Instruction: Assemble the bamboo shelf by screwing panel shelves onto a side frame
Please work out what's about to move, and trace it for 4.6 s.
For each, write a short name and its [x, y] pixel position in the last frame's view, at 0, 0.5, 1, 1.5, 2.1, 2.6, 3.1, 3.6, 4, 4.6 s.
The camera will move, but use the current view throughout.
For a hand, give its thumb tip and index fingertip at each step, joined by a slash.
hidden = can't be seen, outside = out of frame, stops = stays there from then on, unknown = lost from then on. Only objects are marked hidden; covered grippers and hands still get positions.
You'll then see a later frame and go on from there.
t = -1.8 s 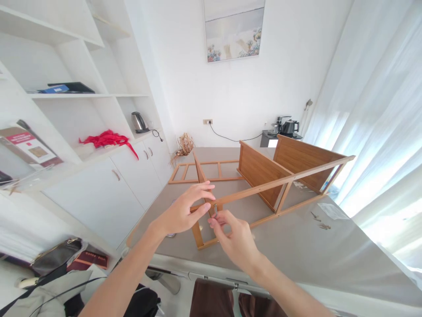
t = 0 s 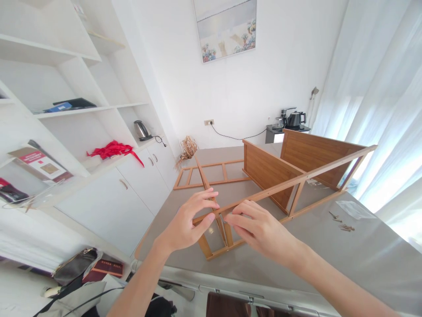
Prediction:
small metal hex key: [224, 218] [223, 218] [221, 220] [221, 221] [222, 222] [224, 217] [223, 217] [221, 218] [221, 217] [216, 224]
right hand: [234, 223]/[227, 226] [234, 221]/[226, 224] [222, 231]/[219, 232] [223, 232]/[219, 232] [229, 232]/[223, 230] [237, 222]/[225, 221] [235, 221]/[225, 223] [235, 223]/[225, 223] [233, 224]/[227, 225] [216, 229]/[211, 232]

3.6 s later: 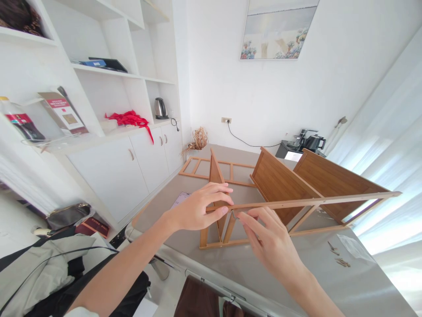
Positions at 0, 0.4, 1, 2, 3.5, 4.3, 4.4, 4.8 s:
small metal hex key: [235, 215] [235, 213] [228, 219] [253, 222] [235, 214] stops
right hand: [248, 223]/[238, 221] [246, 224]/[239, 223] [229, 224]/[221, 225] [258, 228]/[250, 227] [243, 221]/[235, 222] [242, 223]/[235, 225] stops

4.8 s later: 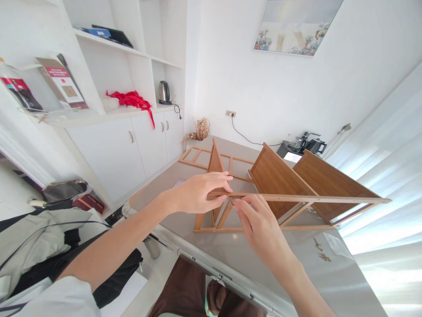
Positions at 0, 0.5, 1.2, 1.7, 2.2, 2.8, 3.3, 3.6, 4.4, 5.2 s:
small metal hex key: [232, 202] [232, 203] [231, 201] [229, 203] [225, 205] [224, 203] [236, 207] [241, 204] [231, 199] [231, 203]
left hand: [225, 199]/[230, 195] [224, 198]/[229, 196] [223, 198]/[229, 195] [224, 197]/[229, 196] [222, 191]/[230, 194] [221, 186]/[230, 191] [220, 186]/[230, 191] [222, 192]/[231, 193] [223, 199]/[230, 194] [223, 199]/[231, 194]
right hand: [241, 209]/[234, 211] [242, 209]/[234, 211] [236, 209]/[232, 210] [229, 210]/[227, 209] [226, 207]/[222, 208] [228, 205]/[221, 205] [232, 213]/[227, 208] [252, 211]/[241, 206] [242, 206]/[234, 204] [232, 211]/[227, 210]

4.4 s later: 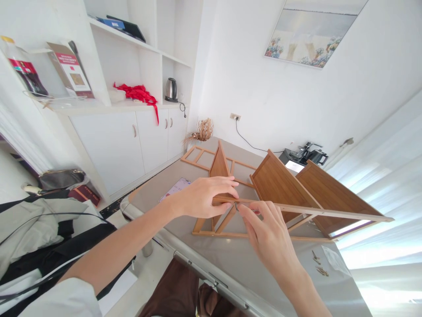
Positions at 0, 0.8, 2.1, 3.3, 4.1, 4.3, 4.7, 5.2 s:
small metal hex key: [237, 206] [235, 210] [234, 211] [238, 209] [237, 207] [237, 208] [238, 213] [268, 236]
left hand: [229, 206]/[236, 201] [229, 206]/[237, 201] [229, 195]/[237, 197] [229, 195]/[237, 198] [228, 196]/[237, 198] [230, 196]/[238, 198] [233, 199]/[238, 199] [206, 192]/[213, 185]
right hand: [248, 215]/[239, 212] [237, 218]/[231, 217] [234, 211]/[227, 212] [246, 218]/[237, 218] [246, 216]/[237, 216] [245, 216]/[237, 217] [246, 217]/[238, 217] [274, 251]/[266, 245]

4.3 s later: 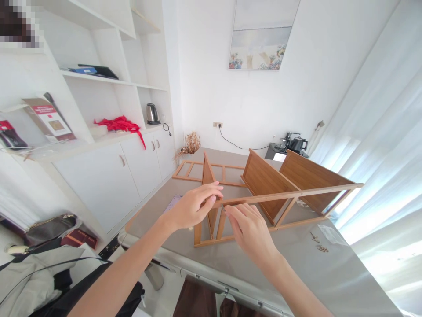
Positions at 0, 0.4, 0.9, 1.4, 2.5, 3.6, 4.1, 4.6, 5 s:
small metal hex key: [224, 208] [226, 212] [256, 226] hidden hidden hidden hidden hidden hidden
small metal screw: hidden hidden hidden hidden hidden [321, 247] [323, 250] [225, 253] [215, 246]
left hand: [215, 198]/[223, 199] [218, 200]/[224, 199] [193, 200]/[199, 193] [213, 236]/[207, 225] [210, 244]/[210, 241] stops
right hand: [232, 213]/[226, 216] [233, 214]/[228, 216] [263, 238]/[256, 234] [337, 263]/[333, 255] [325, 254]/[325, 253] [323, 256]/[329, 257] [325, 250]/[329, 255] [229, 255]/[226, 259] [220, 250]/[216, 253]

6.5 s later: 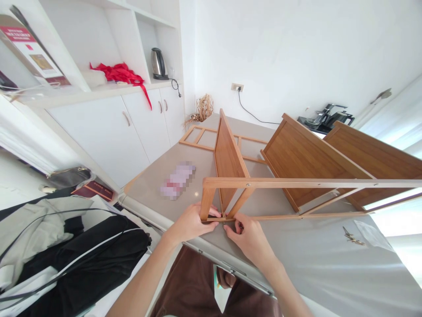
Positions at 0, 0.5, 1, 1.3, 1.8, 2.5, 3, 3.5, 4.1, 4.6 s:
left hand: [217, 223]/[220, 217] [216, 222]/[220, 215] [216, 223]/[220, 216] [216, 224]/[220, 216] [211, 226]/[213, 187] [258, 203]/[237, 181] [260, 204]/[240, 181] [257, 201]/[238, 183] [262, 202]/[244, 173] [214, 222]/[210, 204]
right hand: [228, 226]/[240, 232] [224, 227]/[228, 229] [227, 227]/[226, 231] [226, 227]/[226, 229] [229, 228]/[227, 231] [231, 231]/[229, 235] stops

